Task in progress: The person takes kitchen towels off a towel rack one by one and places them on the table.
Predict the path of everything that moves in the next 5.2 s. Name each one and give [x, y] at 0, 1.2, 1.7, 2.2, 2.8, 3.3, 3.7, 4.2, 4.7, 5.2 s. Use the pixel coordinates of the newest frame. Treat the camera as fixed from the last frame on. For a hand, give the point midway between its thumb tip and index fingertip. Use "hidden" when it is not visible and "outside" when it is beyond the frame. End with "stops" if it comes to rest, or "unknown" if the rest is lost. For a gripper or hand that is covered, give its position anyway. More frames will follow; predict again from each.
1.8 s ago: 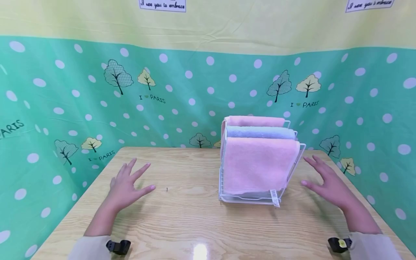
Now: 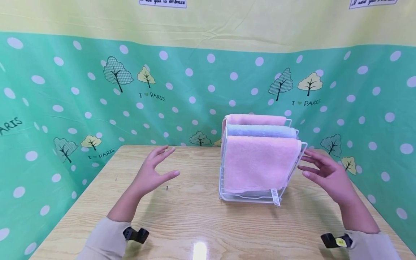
right hand: [304, 163] [298, 163] stops

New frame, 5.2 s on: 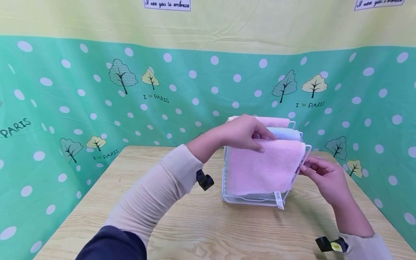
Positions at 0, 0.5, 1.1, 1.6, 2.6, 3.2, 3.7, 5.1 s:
pink towel with white tag: [263, 166] [263, 166] [264, 166] [263, 165] [261, 154] [259, 147] [251, 142] [243, 139]
left hand: [268, 147] [274, 146] [275, 147] [275, 144] [270, 127] [266, 120] [257, 114] [236, 107]

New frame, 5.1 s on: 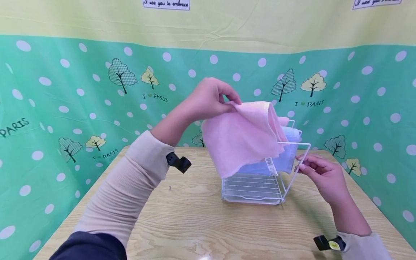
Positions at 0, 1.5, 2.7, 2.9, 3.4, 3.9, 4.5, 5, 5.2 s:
pink towel with white tag: [242, 137] [235, 134] [214, 127] [210, 128] [194, 126] [170, 135] [175, 145] [179, 148] [182, 149]
left hand: [235, 106] [209, 105] [185, 99] [180, 100] [164, 100] [160, 111] [163, 124] [165, 129] [168, 129]

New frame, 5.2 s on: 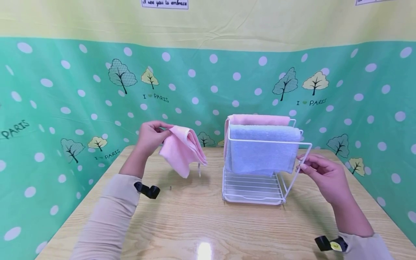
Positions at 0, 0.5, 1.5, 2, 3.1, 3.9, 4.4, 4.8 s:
pink towel with white tag: [183, 149] [190, 149] [207, 145] [213, 143] [193, 153] [184, 157] stops
left hand: [169, 130] [176, 130] [197, 126] [202, 125] [178, 139] [165, 152] [163, 154] [170, 161]

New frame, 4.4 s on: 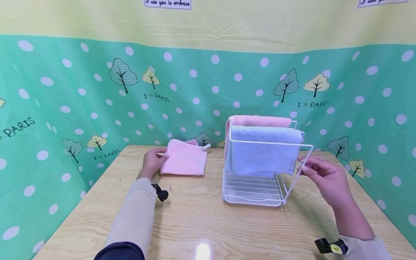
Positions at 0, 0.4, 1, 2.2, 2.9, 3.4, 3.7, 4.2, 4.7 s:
pink towel with white tag: [185, 158] [187, 158] [194, 160] stops
left hand: [163, 154] [171, 161] [180, 165] [178, 163] [182, 161] [186, 157] [188, 156] [193, 153] [198, 151]

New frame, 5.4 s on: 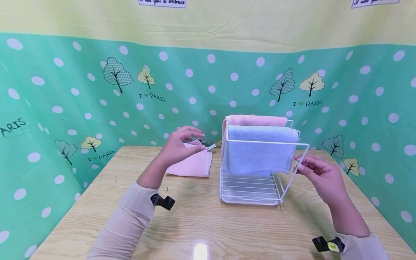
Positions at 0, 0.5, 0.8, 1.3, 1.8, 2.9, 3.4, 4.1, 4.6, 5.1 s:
left hand: [202, 143] [210, 137] [216, 133] [226, 128] [236, 127] [240, 130] [245, 130] [254, 132] [260, 131] [264, 132]

